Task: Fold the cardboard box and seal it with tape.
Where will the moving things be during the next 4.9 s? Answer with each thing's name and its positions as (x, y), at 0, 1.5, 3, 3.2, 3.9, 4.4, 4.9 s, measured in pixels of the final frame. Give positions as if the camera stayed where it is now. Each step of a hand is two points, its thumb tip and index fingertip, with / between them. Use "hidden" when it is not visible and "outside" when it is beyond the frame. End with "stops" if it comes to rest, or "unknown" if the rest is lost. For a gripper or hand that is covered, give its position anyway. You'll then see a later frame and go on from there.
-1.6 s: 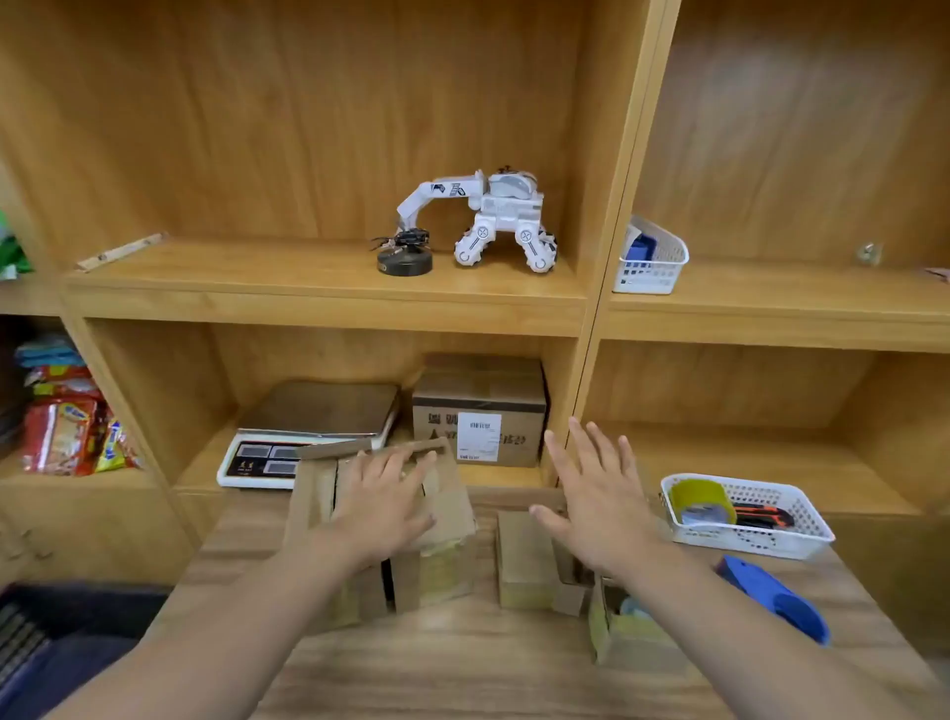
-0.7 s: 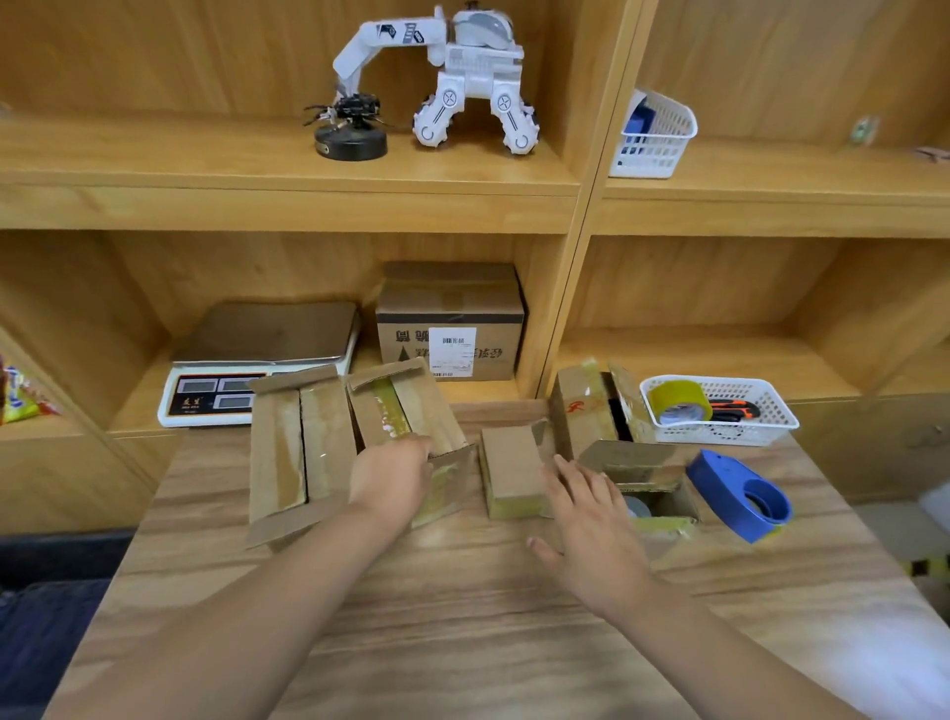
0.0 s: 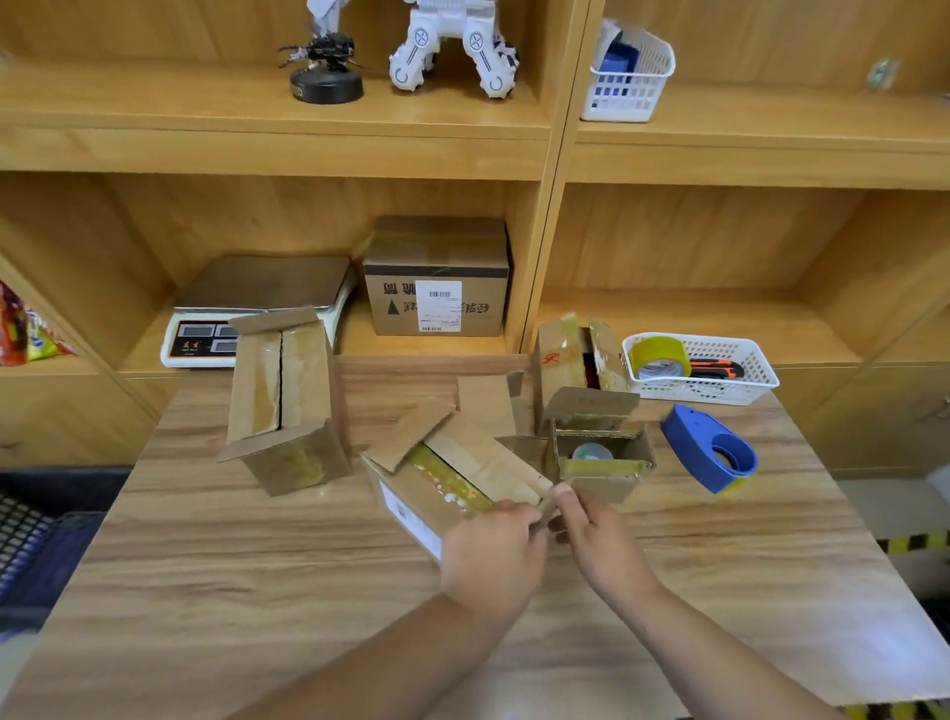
cardboard box with yellow tape and white label: (450, 484) (535, 574) (523, 565) (524, 564) (529, 578) (535, 576) (524, 555)
left hand: (539, 520)/(535, 518) (490, 496)/(481, 467) (462, 474)/(477, 470) (486, 473)/(486, 444) (509, 504)/(491, 528) (531, 548)/(526, 477) (530, 541)/(520, 466)
right hand: (556, 486)/(546, 507) (652, 567)/(669, 514) (595, 679)/(598, 649) (589, 690)/(602, 661) (593, 629)/(619, 571) (594, 602)/(632, 539) (575, 563)/(593, 495)

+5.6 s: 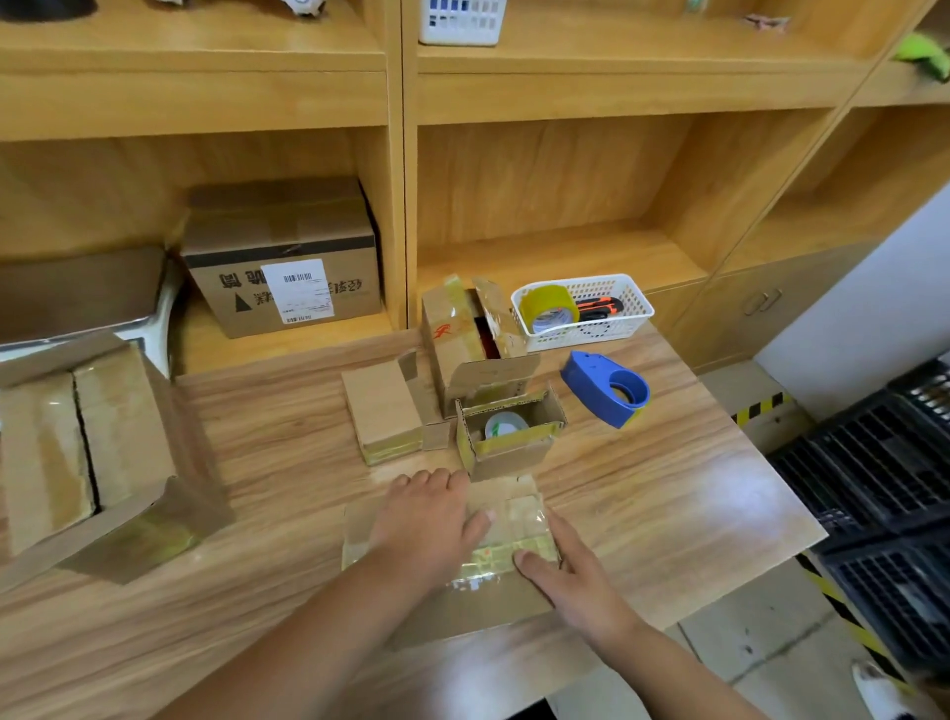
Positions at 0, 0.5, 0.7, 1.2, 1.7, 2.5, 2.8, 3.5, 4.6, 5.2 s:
blue tape dispenser: (606, 387) (606, 387) (600, 377) (603, 393) (591, 396) (563, 424) (553, 432) (588, 426) (539, 369) (547, 357)
left hand: (487, 502)/(462, 481) (486, 472)/(464, 480) (486, 462)/(464, 490) (493, 460)/(468, 487) (599, 407)/(557, 330) (533, 418)/(548, 420) (511, 396)/(526, 415) (442, 372)/(454, 389) (557, 335)/(546, 367) (564, 326)/(549, 347)
right hand: (515, 553)/(507, 511) (611, 428)/(603, 409) (614, 401)/(616, 380) (630, 403)/(635, 380) (658, 421)/(648, 394) (655, 457)/(627, 426) (616, 501)/(614, 400) (649, 491)/(642, 400) (614, 414)/(632, 378) (587, 365)/(619, 342)

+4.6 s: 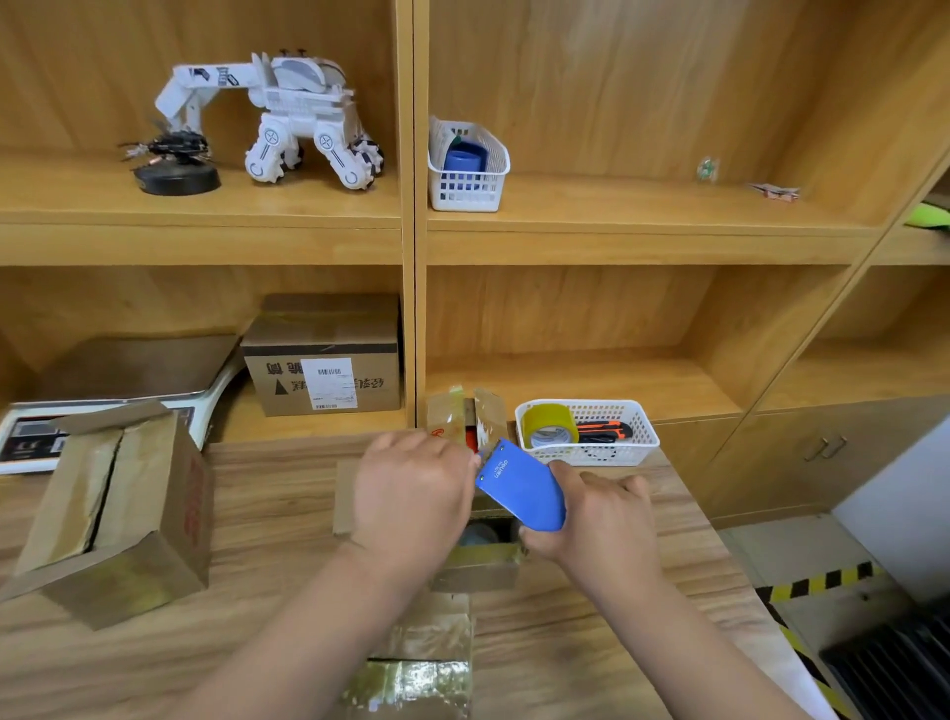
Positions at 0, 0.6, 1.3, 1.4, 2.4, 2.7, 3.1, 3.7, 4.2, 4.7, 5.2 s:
cardboard box with yellow tape and white label: (411, 661) (411, 661) (411, 661) (411, 661) (411, 661) (411, 661) (380, 685) stops
blue tape dispenser: (522, 485) (543, 475) (605, 555) stops
strip of clear tape: hidden hidden (479, 431) (478, 435) (410, 610) (411, 617) (410, 620) (410, 617) (412, 613) stops
left hand: (460, 454)/(449, 482) (475, 447)/(465, 464) (444, 451)/(454, 439) (442, 447)/(452, 435) (361, 576)/(365, 598) (365, 595)/(374, 606) (367, 590)/(369, 613) (360, 593)/(367, 610) (358, 607)/(364, 623) (373, 631)/(358, 626) (382, 599)/(355, 549)
right hand: (540, 542)/(560, 507) (541, 488)/(581, 469) (530, 467)/(527, 455) (519, 459)/(501, 434) (455, 600)/(470, 626) (456, 614)/(465, 637) (459, 610)/(471, 640) (456, 610)/(463, 632) stops

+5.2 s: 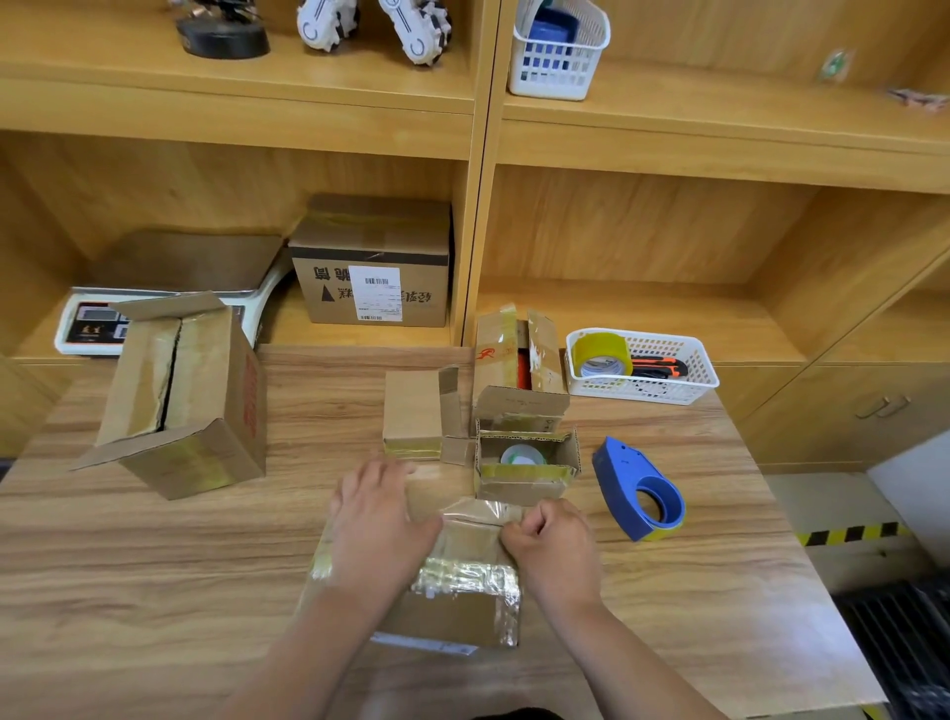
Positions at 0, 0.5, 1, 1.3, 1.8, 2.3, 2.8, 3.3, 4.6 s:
left hand: (440, 504)/(413, 455) (451, 480)/(434, 498) (448, 474)/(429, 496) (452, 477)/(428, 501) (451, 476)/(429, 490) (455, 475)/(430, 489) (461, 506)/(433, 509) (444, 463)/(439, 484) (467, 488)/(440, 481)
right hand: (512, 526)/(525, 542) (510, 518)/(522, 505) (500, 501)/(505, 524) (476, 485)/(491, 506) (519, 489)/(496, 518) (509, 529)/(497, 502) (478, 524)/(482, 500) (482, 493)/(484, 513) (540, 478)/(526, 499)

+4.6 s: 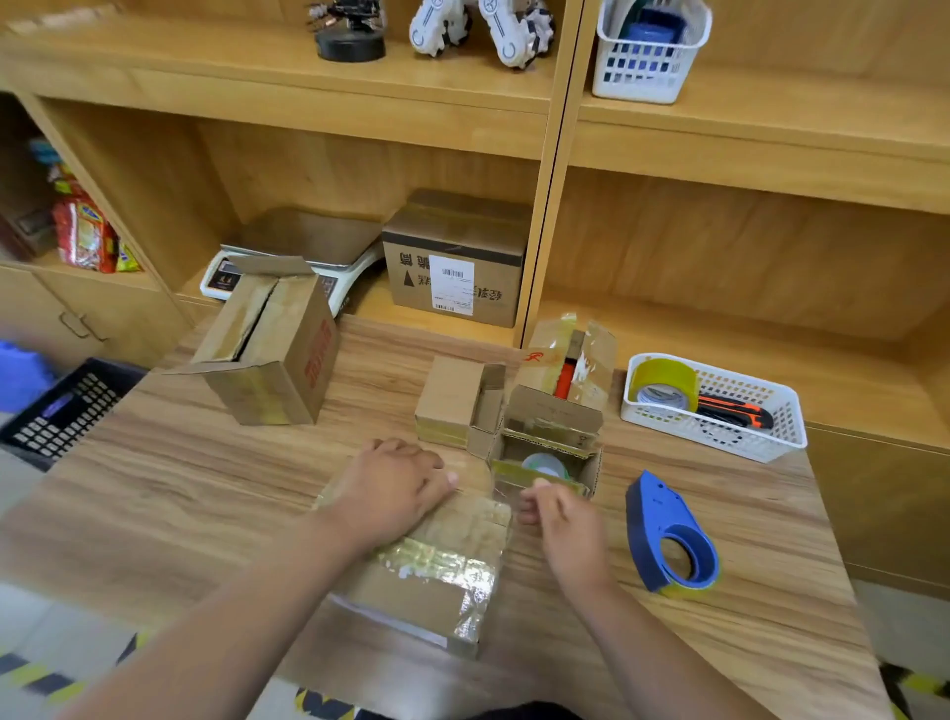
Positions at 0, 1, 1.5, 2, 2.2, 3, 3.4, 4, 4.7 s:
cardboard box with yellow tape and white label: (420, 555) (397, 553) (398, 554) (423, 569) stops
blue tape dispenser: (669, 536) (670, 526) (684, 550) (596, 492) (544, 483) (430, 480) (373, 501) (423, 510) (414, 531)
left hand: (454, 470)/(441, 462) (518, 502)/(493, 507) (514, 495)/(499, 512) (497, 433)/(510, 417) (447, 416)/(469, 403) (370, 418)/(365, 415) (325, 453)/(325, 455) (256, 460)/(256, 464) (279, 482)/(275, 482)
right hand: (538, 485)/(515, 500) (656, 572)/(677, 543) (708, 594)/(724, 559) (624, 493)/(624, 498) (574, 488)/(576, 478) (434, 477)/(447, 457) (341, 569)/(362, 466) (393, 572)/(406, 478) (370, 580)/(411, 492)

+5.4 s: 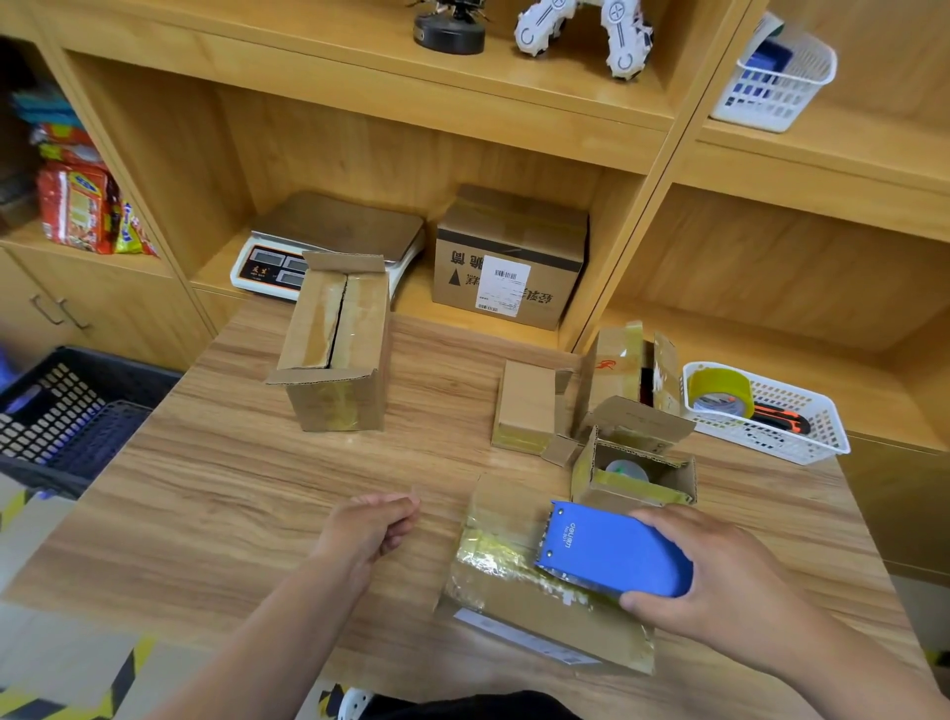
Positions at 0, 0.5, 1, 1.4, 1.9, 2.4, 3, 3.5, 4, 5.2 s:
cardboard box with yellow tape and white label: (546, 579) (546, 579) (546, 579) (548, 586) (546, 585) (544, 574) (554, 576) (560, 576) (527, 567) (446, 549)
blue tape dispenser: (615, 552) (610, 551) (613, 553) (615, 554) (620, 554) (755, 602) (776, 625) (730, 624) (722, 623) (436, 473)
left hand: (419, 499)/(416, 502) (439, 536)/(438, 544) (451, 550)/(423, 524) (456, 503)/(474, 517) (521, 617)/(536, 464) (524, 615)/(539, 467) (528, 619)/(542, 470) (590, 656)/(623, 510) (658, 680)/(698, 539) (390, 538)/(398, 411)
right hand: (618, 607)/(608, 509) (616, 599)/(605, 511) (622, 602)/(608, 516) (621, 603)/(611, 517) (625, 609)/(614, 510) (781, 678)/(744, 580) (802, 692)/(764, 601) (744, 679)/(721, 593) (736, 681)/(718, 606) (454, 509)/(409, 417)

